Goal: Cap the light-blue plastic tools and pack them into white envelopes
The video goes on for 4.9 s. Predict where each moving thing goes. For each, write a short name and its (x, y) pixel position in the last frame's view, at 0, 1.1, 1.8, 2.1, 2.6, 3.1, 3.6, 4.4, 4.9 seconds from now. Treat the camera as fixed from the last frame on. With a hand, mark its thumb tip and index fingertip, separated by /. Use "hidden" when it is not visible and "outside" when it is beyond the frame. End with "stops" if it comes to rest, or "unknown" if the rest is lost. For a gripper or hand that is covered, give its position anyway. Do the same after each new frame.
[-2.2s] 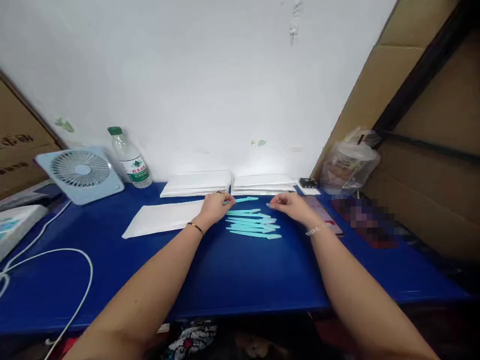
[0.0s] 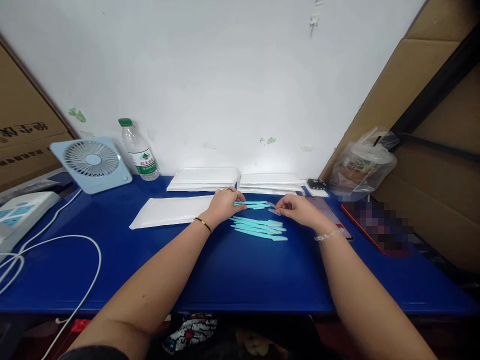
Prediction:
left hand: (247, 207)/(243, 203) (245, 207)/(244, 208) (247, 214)/(242, 216) (250, 216)/(249, 212) (253, 219)/(249, 221) (253, 218)/(247, 216) (251, 221)/(248, 221) (254, 226)/(248, 225) (257, 239)/(253, 231)
right hand: (277, 211)/(278, 212) (276, 210)/(278, 210) (277, 217)/(282, 218) (280, 213)/(280, 215) (276, 223)/(279, 223) (275, 221)/(278, 220) (272, 223)/(276, 224) (275, 232)/(280, 230) (279, 227)/(282, 226)

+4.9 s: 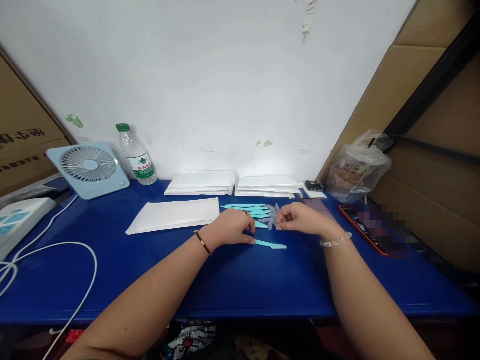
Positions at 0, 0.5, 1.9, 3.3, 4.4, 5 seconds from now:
clear plastic cap: hidden hidden hidden (284, 228) (284, 228) (281, 278)
left hand: (255, 243)/(252, 235) (244, 220)/(240, 222) (246, 207)/(245, 209) (241, 217)/(240, 219) (240, 223)/(239, 224) (239, 223)/(239, 223)
right hand: (277, 230)/(280, 229) (277, 224)/(281, 226) (269, 199)/(267, 204) (273, 218)/(273, 219) (284, 225)/(279, 227) (288, 283)/(280, 277)

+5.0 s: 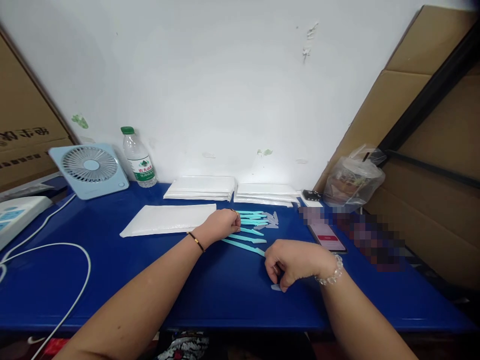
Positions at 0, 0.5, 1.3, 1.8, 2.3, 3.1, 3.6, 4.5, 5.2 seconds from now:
clear plastic cap: (277, 287) (269, 212) (272, 208) (265, 214) hidden hidden hidden hidden hidden
left hand: (237, 229)/(236, 230) (242, 224)/(240, 224) (240, 218)/(236, 218) (243, 219)/(239, 219) (241, 225)/(241, 224) (236, 215)/(233, 216) (237, 214)/(234, 214) (238, 223)/(240, 219) (237, 216)/(236, 220)
right hand: (284, 293)/(276, 286) (271, 217)/(266, 212) (274, 208)/(273, 208) (267, 210)/(266, 216) (265, 226)/(262, 227) (275, 212)/(273, 211) (275, 204)/(275, 208) (275, 228)/(275, 230) (271, 215)/(268, 215)

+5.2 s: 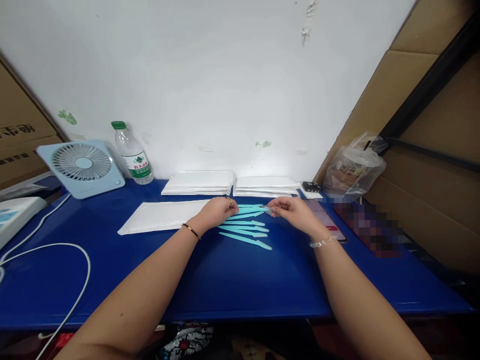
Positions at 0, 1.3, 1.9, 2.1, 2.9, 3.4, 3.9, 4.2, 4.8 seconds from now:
left hand: (237, 210)/(236, 214) (242, 216)/(239, 218) (238, 215)/(243, 218) (242, 220)/(243, 218) (242, 217)/(244, 217) (236, 208)/(235, 210) (235, 203)/(234, 208) (235, 202)/(234, 207) (238, 206)/(237, 210)
right hand: (271, 208)/(268, 208) (271, 214)/(268, 215) (272, 211)/(267, 213) (272, 212)/(266, 213) (266, 216)/(263, 217) (274, 209)/(273, 211) (275, 201)/(272, 203) (275, 197)/(274, 201) (268, 204)/(268, 207)

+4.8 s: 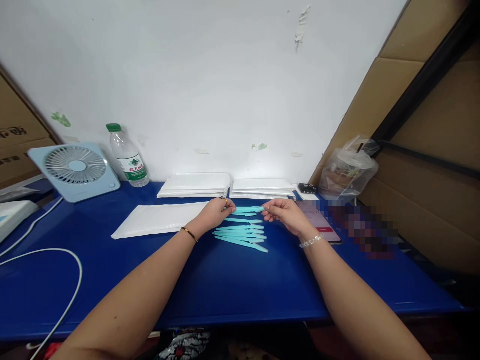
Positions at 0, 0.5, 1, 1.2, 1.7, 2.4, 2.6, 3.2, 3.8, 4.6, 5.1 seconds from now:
bunch of light-blue plastic tools: (242, 232) (242, 232) (242, 232) (242, 232) (242, 232) (242, 232) (242, 232) (242, 232) (246, 230) (247, 253) (250, 227)
light-blue plastic tool: (243, 244) (243, 244) (243, 244) (243, 244) (243, 244) (243, 244) (243, 244) (243, 244) (243, 244) (283, 273) (317, 298)
right hand: (263, 207)/(264, 209) (275, 207)/(275, 207) (267, 210)/(265, 208) (265, 212)/(262, 211) (260, 215)/(256, 214) (267, 211)/(263, 211) (272, 213)/(268, 213) (272, 213)/(268, 213) (256, 223)/(254, 207) (258, 246)/(250, 239) (307, 278)/(310, 272)

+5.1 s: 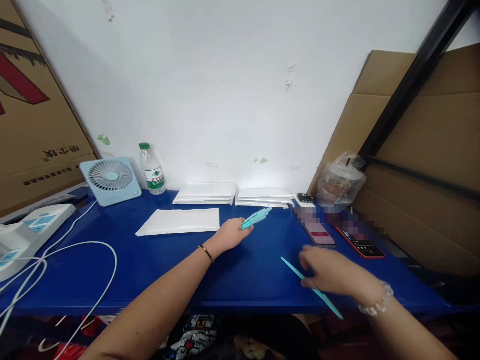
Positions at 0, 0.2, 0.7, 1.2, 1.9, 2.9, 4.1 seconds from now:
white padded envelope: (181, 221) (181, 221) (181, 221) (181, 221) (209, 200) (232, 231) (224, 228)
bunch of light-blue plastic tools: (253, 220) (254, 216) (250, 216) (269, 213) (272, 211) (284, 170) hidden
light-blue plastic tool: (310, 285) (289, 267) (263, 218) hidden hidden hidden hidden
left hand: (254, 226)/(246, 234) (264, 223)/(255, 236) (264, 225)/(258, 227) unknown
right hand: (302, 270)/(304, 265) (298, 269)/(292, 270) (270, 221)/(268, 210) (259, 205)/(259, 208) (260, 206)/(259, 204) (271, 170)/(270, 176) (246, 175)/(241, 174)

